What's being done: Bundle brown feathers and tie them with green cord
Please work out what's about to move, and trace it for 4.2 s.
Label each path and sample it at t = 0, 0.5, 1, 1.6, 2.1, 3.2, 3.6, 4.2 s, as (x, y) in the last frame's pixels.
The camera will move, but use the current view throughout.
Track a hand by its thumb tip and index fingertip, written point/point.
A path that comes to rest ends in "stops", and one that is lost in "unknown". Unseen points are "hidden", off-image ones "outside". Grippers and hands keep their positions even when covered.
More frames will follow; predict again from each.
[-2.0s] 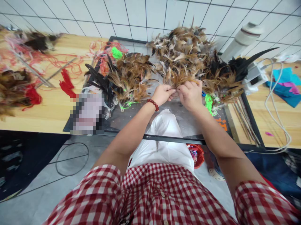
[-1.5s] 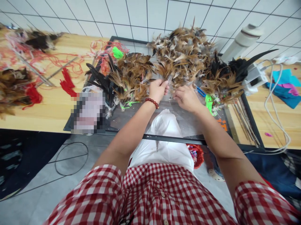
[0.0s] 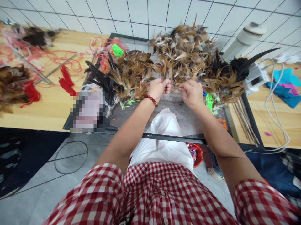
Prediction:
small bundle of brown feathers: (166, 72) (176, 80) (167, 72) (162, 67) (175, 69) (155, 58) (154, 60) (152, 60)
left hand: (172, 78)/(170, 82) (178, 87)/(174, 90) (169, 79)/(168, 82) (167, 74)/(167, 77) (172, 71)/(171, 74) (158, 62)/(159, 66) (160, 65)/(159, 69) (157, 62)/(157, 67)
right hand: (181, 88)/(178, 88) (182, 86)/(179, 86) (179, 91)/(178, 92) (176, 68)/(177, 72) (178, 69)/(179, 74) (176, 80)/(171, 79) (175, 70)/(173, 70) (177, 74)/(174, 72)

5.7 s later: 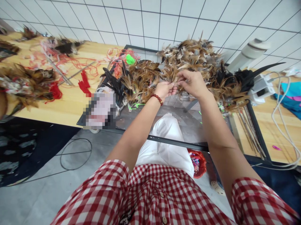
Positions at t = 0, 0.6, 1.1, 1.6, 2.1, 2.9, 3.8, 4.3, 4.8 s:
small bundle of brown feathers: (172, 79) (164, 79) (173, 81) (175, 78) (173, 80) (163, 77) (167, 78) (156, 75) (168, 78)
left hand: (177, 82)/(175, 85) (171, 85)/(171, 85) (177, 82)/(174, 82) (173, 70)/(174, 66) (174, 71)/(176, 73) (163, 67)/(166, 73) (166, 69)/(168, 72) (155, 69)/(159, 72) (170, 71)/(171, 76)
right hand: (180, 83)/(174, 78) (172, 89)/(162, 83) (177, 82)/(175, 86) (172, 74)/(175, 83) (167, 79)/(171, 87) (176, 99)/(174, 100) (176, 86)/(177, 87) (170, 88)/(170, 89) (172, 78)/(174, 82)

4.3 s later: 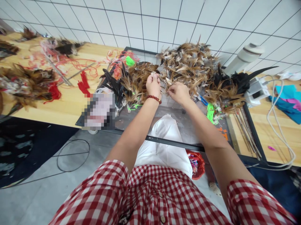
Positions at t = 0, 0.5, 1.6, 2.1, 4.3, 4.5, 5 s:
small bundle of brown feathers: (155, 77) (167, 80) (173, 87) (174, 90) (170, 85) (171, 85) (174, 91)
left hand: (154, 71)/(159, 74) (169, 73)/(170, 78) (181, 80)/(176, 87) (182, 80)/(179, 87) (170, 75)/(171, 82) (175, 77)/(173, 84) (180, 80)/(179, 87)
right hand: (169, 90)/(168, 91) (171, 80)/(172, 84) (175, 81)/(174, 79) (175, 80)/(177, 83) (168, 81)/(174, 78) (170, 81)/(172, 75) (175, 78)/(178, 82)

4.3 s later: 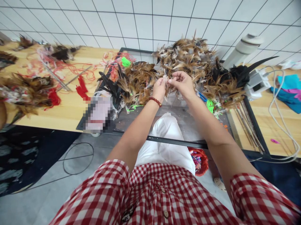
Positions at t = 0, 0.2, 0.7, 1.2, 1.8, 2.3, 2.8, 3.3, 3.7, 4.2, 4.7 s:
small bundle of brown feathers: (167, 83) (168, 83) (171, 89) (171, 88) (169, 88) (178, 86) (181, 93) (173, 90) (173, 87) (179, 90) (177, 90)
single green cord: hidden hidden hidden hidden hidden hidden (191, 100) (178, 97) (176, 97) (183, 93) hidden
bunch of green cords: (210, 106) (210, 106) (210, 106) (209, 112) (207, 119) (188, 107) (194, 116) (211, 109) stops
left hand: (167, 73)/(168, 80) (171, 75)/(171, 82) (177, 78)/(176, 84) (176, 81)/(174, 86) (172, 77)/(171, 84) (180, 79)/(176, 85) (188, 89)/(181, 97) (181, 76)/(177, 86) (180, 74)/(176, 85) (182, 98)/(180, 103) (176, 94)/(176, 97)
right hand: (165, 80)/(171, 76) (167, 79)/(169, 73) (171, 76)/(175, 80) (178, 67)/(179, 74) (204, 112)/(204, 113) (177, 86)/(178, 86) (195, 113)/(196, 114) (195, 107)/(195, 103) (176, 80)/(175, 83) (181, 89)/(182, 92) (179, 98)/(179, 100)

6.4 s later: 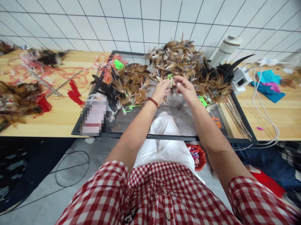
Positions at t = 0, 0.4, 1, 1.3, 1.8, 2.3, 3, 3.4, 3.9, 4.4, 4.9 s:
small bundle of brown feathers: (169, 86) (172, 85) (173, 78) (174, 80) (174, 84) (173, 83) (173, 86) (174, 80) (173, 81) stops
single green cord: (170, 78) (172, 83) (169, 84) (170, 87) (168, 83) (166, 83) (168, 85) (169, 84) (169, 84) (171, 89) (171, 89)
right hand: (176, 80)/(173, 80) (172, 84)/(174, 84) (173, 81)/(174, 85) (174, 83)/(176, 87) (174, 80)/(177, 85) (174, 80)/(177, 86) (172, 85)/(176, 89) (172, 85)/(177, 88) (171, 88)/(175, 89) (172, 89)/(175, 91) (173, 91)/(174, 92)

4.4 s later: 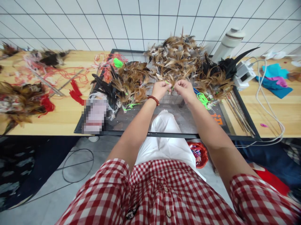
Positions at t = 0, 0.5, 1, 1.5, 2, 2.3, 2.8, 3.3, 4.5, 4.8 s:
small bundle of brown feathers: (172, 78) (171, 79) (170, 78) (170, 78) (170, 79) (170, 80) (168, 82) (167, 85) (172, 83) (172, 84)
single green cord: (171, 86) (171, 87) (170, 84) (170, 84) (172, 87) (172, 87) (169, 89) (167, 91) (175, 79) (172, 82)
left hand: (172, 85)/(170, 90) (171, 87)/(171, 93) (168, 87)/(169, 91) (170, 85)/(171, 90) (169, 89)/(169, 93) (171, 89)/(168, 94) (166, 84)/(170, 87) (172, 87)/(169, 87) (172, 81)/(172, 83) (173, 84)/(175, 85)
right hand: (172, 86)/(175, 88) (173, 88)/(174, 89) (168, 89)/(172, 85) (169, 89)/(173, 84) (171, 85)/(177, 81) (171, 86)/(175, 82) (172, 90)/(169, 91) (171, 90)/(167, 90) (171, 81)/(174, 89) (171, 85)/(171, 90)

